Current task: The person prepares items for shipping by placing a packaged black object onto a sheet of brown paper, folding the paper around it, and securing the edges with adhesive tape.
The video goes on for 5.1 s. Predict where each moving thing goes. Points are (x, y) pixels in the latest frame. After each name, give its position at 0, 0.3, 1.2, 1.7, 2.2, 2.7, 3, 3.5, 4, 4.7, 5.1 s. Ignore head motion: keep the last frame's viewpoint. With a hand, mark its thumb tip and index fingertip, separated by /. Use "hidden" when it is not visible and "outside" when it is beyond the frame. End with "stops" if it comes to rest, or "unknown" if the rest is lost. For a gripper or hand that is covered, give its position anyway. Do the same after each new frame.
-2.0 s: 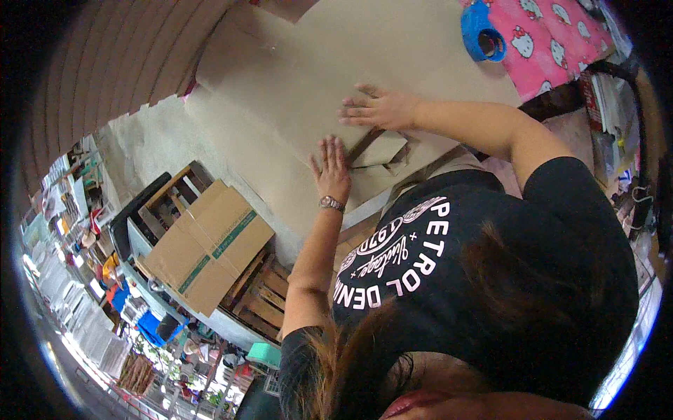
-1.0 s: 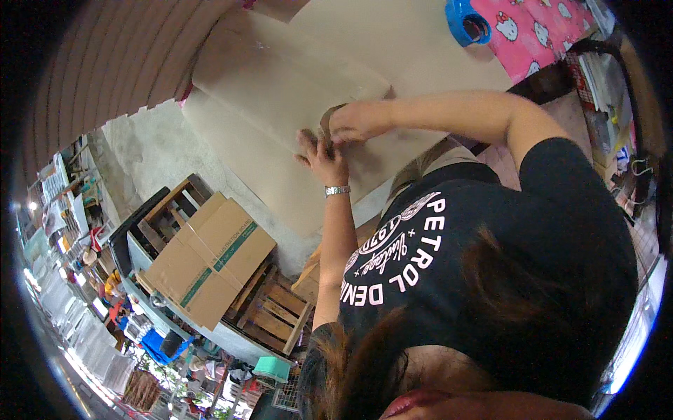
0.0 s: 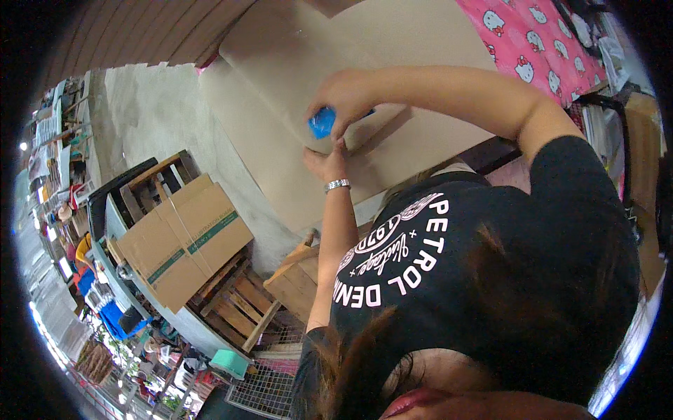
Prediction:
brown paper-wrapped parcel: (307, 71) (308, 69) (317, 71) (346, 98) (342, 80) (334, 62) (327, 63) (322, 66) (321, 68) (320, 51) (324, 50)
blue tape dispenser: (326, 121) (341, 116) (478, 52) stops
left hand: (343, 140)/(309, 141) (344, 138)/(307, 143) (327, 132)/(302, 131) (343, 84)/(328, 78) (311, 124)/(303, 122) (340, 159)/(341, 143) (343, 141)/(335, 128) (325, 148)/(314, 131) (298, 131)/(309, 132) (334, 117)/(323, 86) (339, 119)/(344, 86)
right hand: (345, 132)/(316, 111) (360, 126)/(333, 113) (378, 83)/(392, 62) (373, 24)/outside (419, 99)/(412, 69) (380, 130)/(382, 106) (381, 123)/(382, 114) (396, 112)/(394, 103) (384, 89)/(376, 98) (366, 108)/(345, 83) (388, 108)/(398, 84)

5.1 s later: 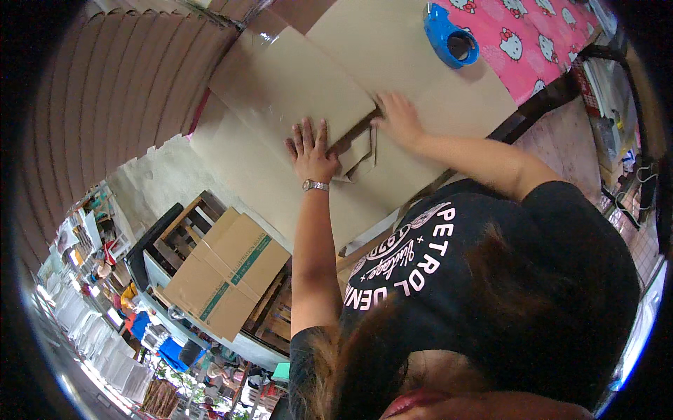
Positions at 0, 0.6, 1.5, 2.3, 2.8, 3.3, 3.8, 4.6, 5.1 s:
brown paper-wrapped parcel: (292, 89) (325, 89) (288, 97) (286, 84) (292, 69) (285, 94) (344, 102) outside outside
blue tape dispenser: (451, 39) (451, 39) (451, 39) (305, 147) (361, 77) (421, 16) stops
left hand: (330, 152)/(323, 121) (369, 162)/(360, 137) (317, 155)/(295, 158) (320, 144)/(302, 147) (351, 119)/(321, 112) (284, 155)/(280, 170) (285, 161)/(306, 142) (158, 20)/(142, 18) (187, 11)/(170, 19)
right hand: (373, 130)/(377, 101) (368, 131)/(374, 144) (331, 117)/(324, 104) (308, 148)/(296, 140) (351, 111)/(336, 104) (352, 87)/(365, 64) (461, 15)/(447, 12) unknown

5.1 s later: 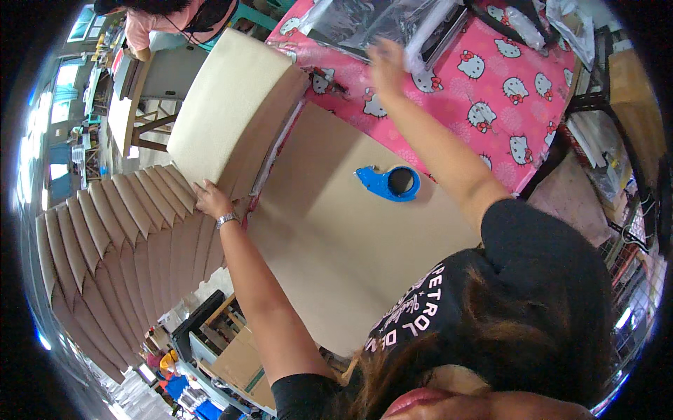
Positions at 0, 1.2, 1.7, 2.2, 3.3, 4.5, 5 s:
black item in clear plastic: (379, 23) (357, 235) (321, 354) (309, 325) (338, 262) (297, 276) (308, 289)
brown wrapping paper sheet: (352, 226) (352, 226) (352, 226) (352, 226) (398, 193) (344, 241) (355, 239)
left hand: (204, 179)/(192, 181) (321, 274)/(311, 253) (297, 343)/(280, 322) (306, 307)/(290, 294) (318, 267)/(329, 278) (314, 268)/(327, 278) (305, 305)/(302, 314)
right hand: (367, 49)/(379, 38) (464, 264)/(460, 228) (386, 310)/(370, 286) (356, 286)/(347, 263) (465, 202)/(468, 195) (344, 246)/(333, 225) (342, 250)/(327, 232)

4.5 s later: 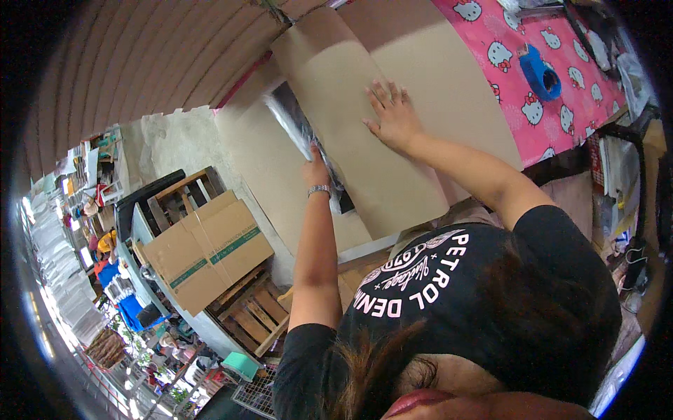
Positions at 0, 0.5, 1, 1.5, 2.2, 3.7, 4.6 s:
blue tape dispenser: (539, 73) (539, 73) (539, 73) (539, 73) (539, 73) (539, 73) (326, 83)
black item in clear plastic: (300, 131) (307, 151) (307, 151) (307, 151) hidden hidden hidden
brown wrapping paper sheet: (352, 136) (352, 153) (359, 145) (356, 145) (372, 145) (361, 143) hidden
left hand: (314, 143)/(319, 166) (279, 193)/(269, 205) (270, 207)/(264, 208) (261, 218)/(258, 220) (354, 159)/(350, 156) (341, 135)/(314, 136) unknown

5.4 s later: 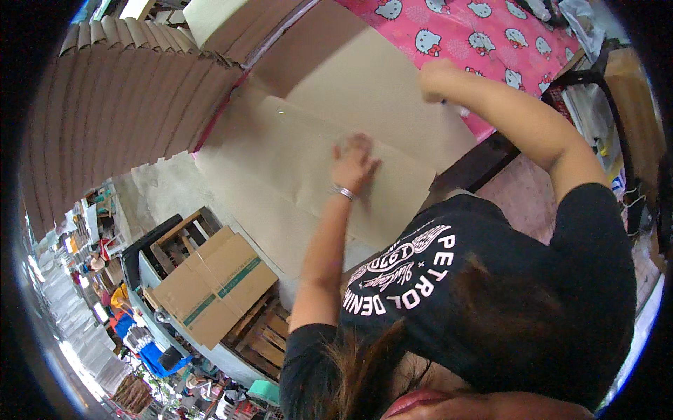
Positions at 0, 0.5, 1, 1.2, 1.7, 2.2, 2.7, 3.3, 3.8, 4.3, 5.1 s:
blue tape dispenser: (370, 70) (429, 52) stops
brown wrapping paper sheet: (321, 168) (319, 168) (324, 161) (309, 151) (306, 151) (311, 158) (316, 157) (306, 156) (310, 148) (314, 147) (295, 172)
left hand: (367, 155)/(354, 132) (342, 200)/(317, 204) (335, 226)/(331, 217) (336, 212)/(345, 194) (370, 206)/(362, 200) (362, 217)/(367, 214) (337, 204)/(344, 196) (339, 208)/(322, 194) (349, 184)/(335, 160) (359, 190)/(343, 172) (325, 210)/(300, 220)
right hand: (435, 97)/(434, 88) (374, 155)/(377, 136) (400, 153)/(376, 133) (373, 179)/(367, 147) (386, 162)/(378, 158) (389, 164)/(389, 167) (354, 191)/(353, 186) (355, 172)/(330, 171) (392, 143)/(390, 124) (346, 177)/(353, 190) (347, 143)/(340, 131)

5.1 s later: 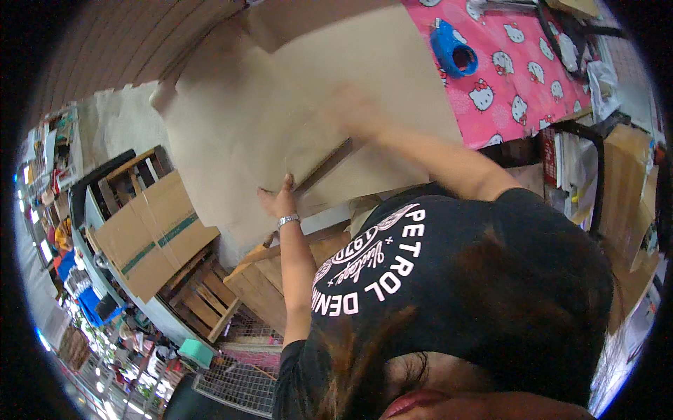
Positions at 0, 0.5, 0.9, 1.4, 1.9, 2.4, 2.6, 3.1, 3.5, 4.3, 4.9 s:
blue tape dispenser: (453, 50) (304, 94) (290, 131) (278, 170) (276, 162) (320, 131) (357, 107) (446, 59) (449, 65) stops
brown wrapping paper sheet: (271, 121) (261, 117) (261, 110) (255, 101) (257, 98) (255, 112) (258, 98) (266, 109) (282, 116) (333, 82) (327, 83)
left hand: (291, 169)/(261, 174) (295, 169)/(260, 180) (298, 164)/(265, 172) (298, 163)/(264, 169) (298, 162)/(258, 174) (300, 164)/(257, 170) (300, 161)/(273, 151) (302, 146)/(278, 140) (331, 131)/(322, 121) (311, 152)/(309, 145) (323, 156)/(327, 148)
right hand: (341, 107)/(338, 93) (320, 113)/(305, 93) (335, 126)/(301, 130) (296, 160)/(275, 161) (302, 155)/(282, 159) (336, 130)/(317, 127) (340, 124)/(330, 117) (404, 77)/(414, 61) (325, 76)/(323, 56) (401, 154)/(410, 110) (383, 142)/(393, 116)

